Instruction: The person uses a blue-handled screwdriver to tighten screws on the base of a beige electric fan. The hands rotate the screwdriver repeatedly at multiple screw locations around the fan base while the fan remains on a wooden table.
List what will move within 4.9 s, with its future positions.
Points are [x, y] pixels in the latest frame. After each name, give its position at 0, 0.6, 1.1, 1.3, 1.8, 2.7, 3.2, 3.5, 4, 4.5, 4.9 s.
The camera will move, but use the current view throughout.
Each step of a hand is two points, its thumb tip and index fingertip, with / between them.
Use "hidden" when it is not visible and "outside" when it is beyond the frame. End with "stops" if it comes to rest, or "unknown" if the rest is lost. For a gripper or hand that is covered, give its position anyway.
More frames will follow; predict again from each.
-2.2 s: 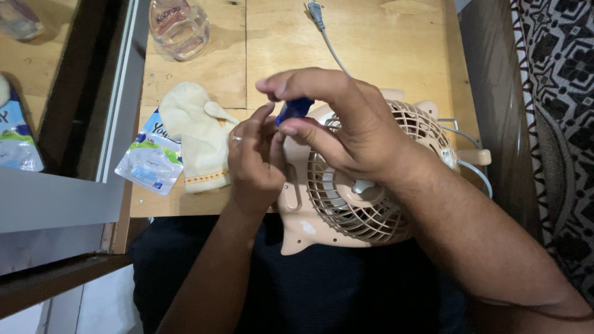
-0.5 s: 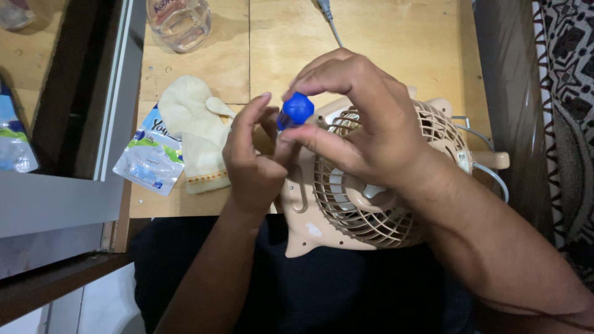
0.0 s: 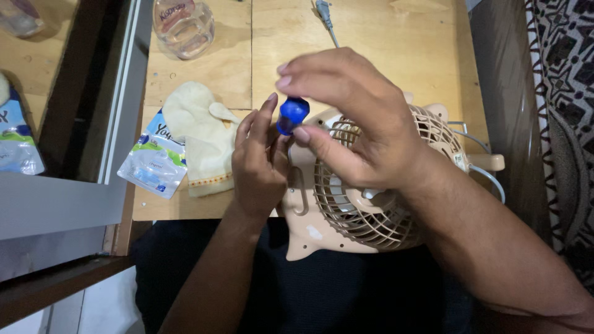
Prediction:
blue-handled screwdriver: [291, 115] [292, 115] [289, 121] [294, 123] [288, 117] [291, 131] [300, 119] [294, 127] [283, 124] [281, 117] [283, 111]
left hand: [282, 132]/[271, 95] [286, 132]/[262, 102] [294, 136]/[252, 96] [290, 134]/[253, 99] [283, 134]/[257, 98] [286, 138]/[267, 95] [281, 142]/[270, 91] [287, 133]/[264, 101] [301, 146]/[290, 121] [295, 145]/[285, 123] [294, 144]/[282, 126]
right hand: [298, 131]/[288, 88] [295, 144]/[294, 91] [280, 146]/[281, 97] [279, 155]/[291, 90] [296, 118]/[281, 87] [300, 132]/[283, 112] [291, 142]/[300, 97] [303, 129]/[274, 109] [288, 127]/[263, 105] [282, 118]/[268, 84] [282, 111]/[269, 76]

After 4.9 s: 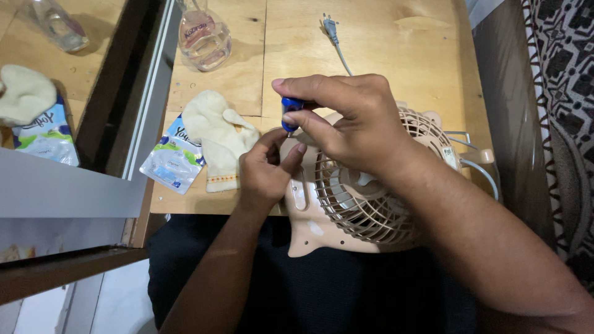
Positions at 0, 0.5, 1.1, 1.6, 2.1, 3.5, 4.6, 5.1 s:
blue-handled screwdriver: [291, 114] [290, 107] [297, 119] [291, 118] [294, 118] [368, 88] [348, 101] [348, 102]
left hand: [301, 149]/[291, 133] [301, 148]/[291, 130] [303, 148]/[297, 131] [303, 149]/[294, 131] [303, 149]/[296, 133] [307, 155]/[289, 124] [305, 152]/[288, 123] [312, 144]/[293, 108]
right hand: [290, 115]/[279, 86] [282, 106]/[282, 74] [289, 130]/[281, 98] [294, 122]/[283, 95] [288, 125]/[282, 96] [371, 75]/[383, 51] [342, 104]/[350, 74] [332, 102]/[350, 79]

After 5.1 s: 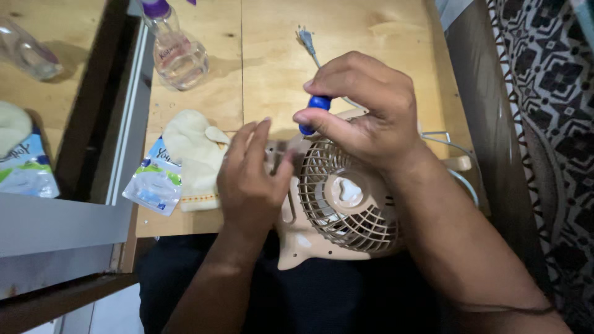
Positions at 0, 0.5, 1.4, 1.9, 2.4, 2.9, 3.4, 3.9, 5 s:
blue-handled screwdriver: [314, 112] [316, 124] [327, 108] [320, 115] [323, 117] [326, 110] [324, 116] [316, 118] [323, 123]
left hand: [290, 154]/[266, 120] [303, 140]/[303, 100] [304, 136]/[288, 82] [306, 137]/[280, 80] [304, 137]/[287, 83] [304, 137]/[287, 85] [305, 138]/[295, 90] [300, 136]/[291, 91] [302, 137]/[300, 99]
right hand: [299, 113]/[312, 90] [319, 103]/[319, 73] [310, 118]/[322, 82] [318, 109]/[325, 91] [330, 104]/[317, 82] [307, 126]/[339, 94] [323, 114]/[334, 96] [329, 110]/[316, 88] [332, 111]/[321, 100]

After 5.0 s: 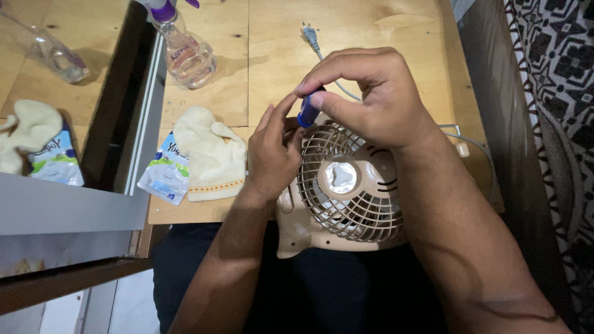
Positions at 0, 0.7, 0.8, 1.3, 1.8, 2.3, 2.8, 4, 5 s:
blue-handled screwdriver: [309, 110] [301, 104] [299, 100] [301, 102] [301, 100] [304, 96] [303, 110] [306, 104] [308, 99]
left hand: [300, 130]/[295, 94] [300, 125]/[293, 102] [300, 124]/[292, 101] [302, 128]/[297, 110] [302, 125]/[296, 109] [303, 126]/[301, 114] [305, 128]/[297, 107] [304, 136]/[302, 132] [301, 134]/[301, 134]
right hand: [316, 100]/[305, 89] [293, 86]/[305, 78] [288, 78]/[301, 69] [309, 93]/[293, 78] [296, 86]/[291, 66] [296, 95]/[294, 68] [307, 98]/[298, 85] [299, 114]/[298, 89] [281, 111]/[299, 86]

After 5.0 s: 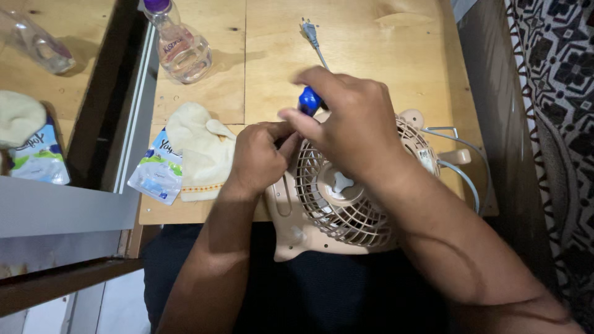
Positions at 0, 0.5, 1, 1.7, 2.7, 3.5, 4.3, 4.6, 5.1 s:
blue-handled screwdriver: [309, 103] [307, 120] [305, 116] [303, 113] [298, 121] [410, 72] [437, 197] [387, 219] [367, 176]
beige electric fan: [349, 184] [348, 186] [347, 184] [348, 186] [345, 186] [356, 184] [348, 240] [347, 257] [335, 252]
left hand: [299, 136]/[299, 136] [301, 136]/[301, 132] [303, 135]/[302, 128] [304, 136]/[302, 130] [302, 138]/[300, 136] [296, 147]/[290, 131] [281, 262]/[275, 229] [291, 283]/[288, 250] [301, 193]/[306, 174]
right hand: [280, 115]/[300, 89] [317, 123]/[300, 101] [308, 117]/[298, 96] [293, 119]/[290, 90] [295, 122]/[288, 96] [455, 81]/[478, 41] [482, 228]/[509, 213] [438, 247]/[463, 224] [412, 194]/[428, 172]

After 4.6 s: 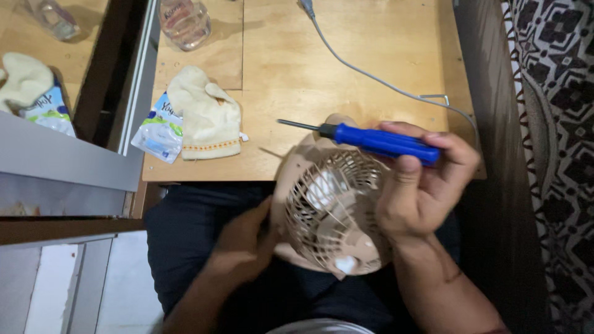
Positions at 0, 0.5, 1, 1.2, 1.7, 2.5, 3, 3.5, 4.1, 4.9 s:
blue-handled screwdriver: [367, 139] [350, 105] [347, 80] [326, 107] [291, 135] [292, 124] [303, 137] [321, 104] [316, 49] [323, 45]
beige electric fan: [336, 204] [325, 204] [333, 198] [334, 197] [334, 204] [342, 197] [345, 198] [353, 195] [353, 140] [340, 133]
left hand: [283, 226]/[282, 199] [295, 147]/[300, 132] [283, 145]/[292, 129] [280, 150]/[287, 133] [281, 147]/[287, 139] [298, 130]/[303, 122] [285, 170]/[285, 160] [301, 201]/[309, 198] [308, 161]/[309, 164] [295, 116]/[305, 89]
right hand: [409, 157]/[433, 140] [389, 116]/[405, 99] [374, 67]/[384, 46] [349, 102]/[353, 72] [296, 139]/[295, 114] [298, 125]/[287, 109] [314, 145]/[302, 122] [330, 107]/[322, 77] [324, 53]/[318, 18] [337, 50]/[353, 7]

